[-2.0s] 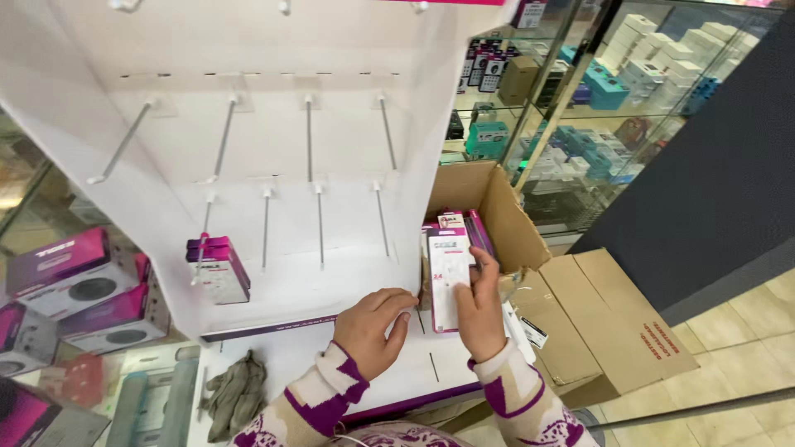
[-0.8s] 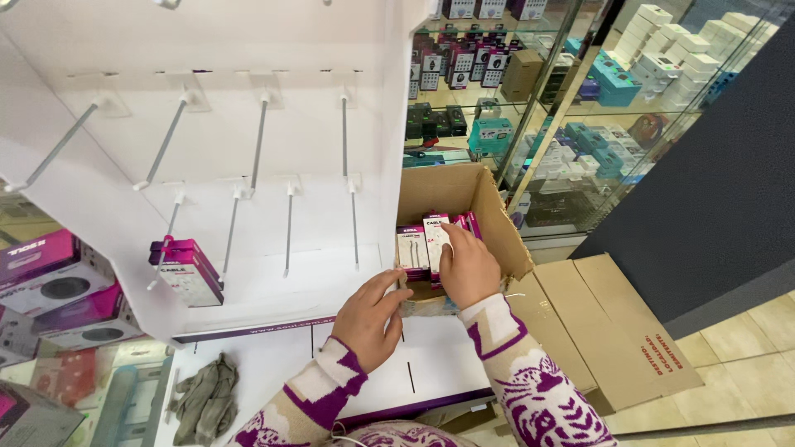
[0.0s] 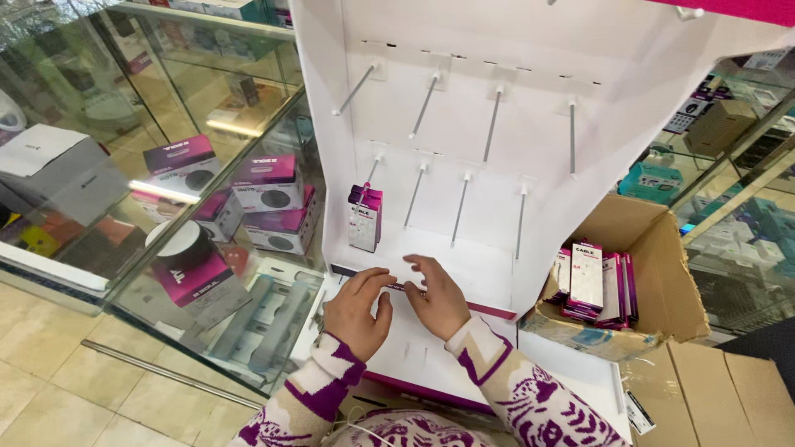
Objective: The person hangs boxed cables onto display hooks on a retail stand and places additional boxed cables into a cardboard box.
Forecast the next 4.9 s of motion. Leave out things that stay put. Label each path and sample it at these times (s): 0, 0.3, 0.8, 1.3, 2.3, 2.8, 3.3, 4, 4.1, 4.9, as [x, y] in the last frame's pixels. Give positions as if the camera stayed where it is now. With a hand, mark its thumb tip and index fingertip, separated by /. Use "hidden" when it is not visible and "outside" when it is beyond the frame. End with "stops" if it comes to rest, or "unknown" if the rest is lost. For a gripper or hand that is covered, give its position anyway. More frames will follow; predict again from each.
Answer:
white and magenta cable box: [363, 223] [363, 223] [355, 223] [351, 260] [643, 289] [580, 256] [565, 268] stops
white and magenta cable box: [375, 209] [375, 209] [375, 209] [375, 209] [375, 209] [375, 209] [375, 209] [375, 209] [375, 209] [355, 213]
left hand: [382, 296]/[395, 283] [367, 291]/[377, 279] [354, 295]/[366, 285] [342, 284]/[335, 255] [544, 321]/[563, 298] [551, 317]/[571, 300] [552, 315]/[563, 304] [396, 292]/[393, 276] [373, 294]/[363, 273] [333, 305]/[329, 279]
right hand: [409, 284]/[406, 260] [385, 259]/[395, 232] [358, 232]/[366, 232] [370, 254]/[368, 266] [636, 317]/[677, 296] [583, 273]/[581, 252] [582, 273]/[584, 252] [423, 296]/[413, 293] [388, 291]/[382, 273] [356, 224]/[366, 205]

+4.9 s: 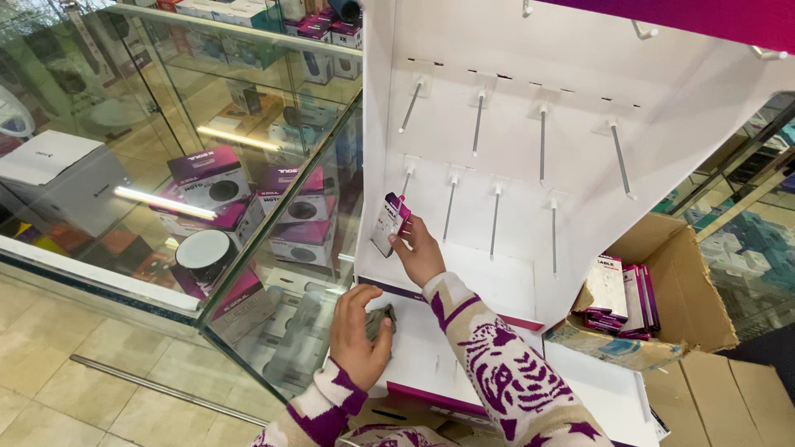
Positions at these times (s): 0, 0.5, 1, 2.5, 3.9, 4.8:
white and magenta cable box: [389, 225] [387, 261] [438, 286] [613, 280] [628, 288] [628, 288]
left hand: [383, 319]/[378, 292] [381, 311]/[364, 275] [437, 313]/[414, 276] [585, 346]/[611, 309] [347, 272]/[394, 258] [350, 270]/[405, 258]
right hand: [392, 236]/[399, 216] [405, 255]/[401, 249] [445, 302]/[454, 269] [615, 301]/[616, 279] [631, 326]/[556, 285] [612, 326]/[546, 289]

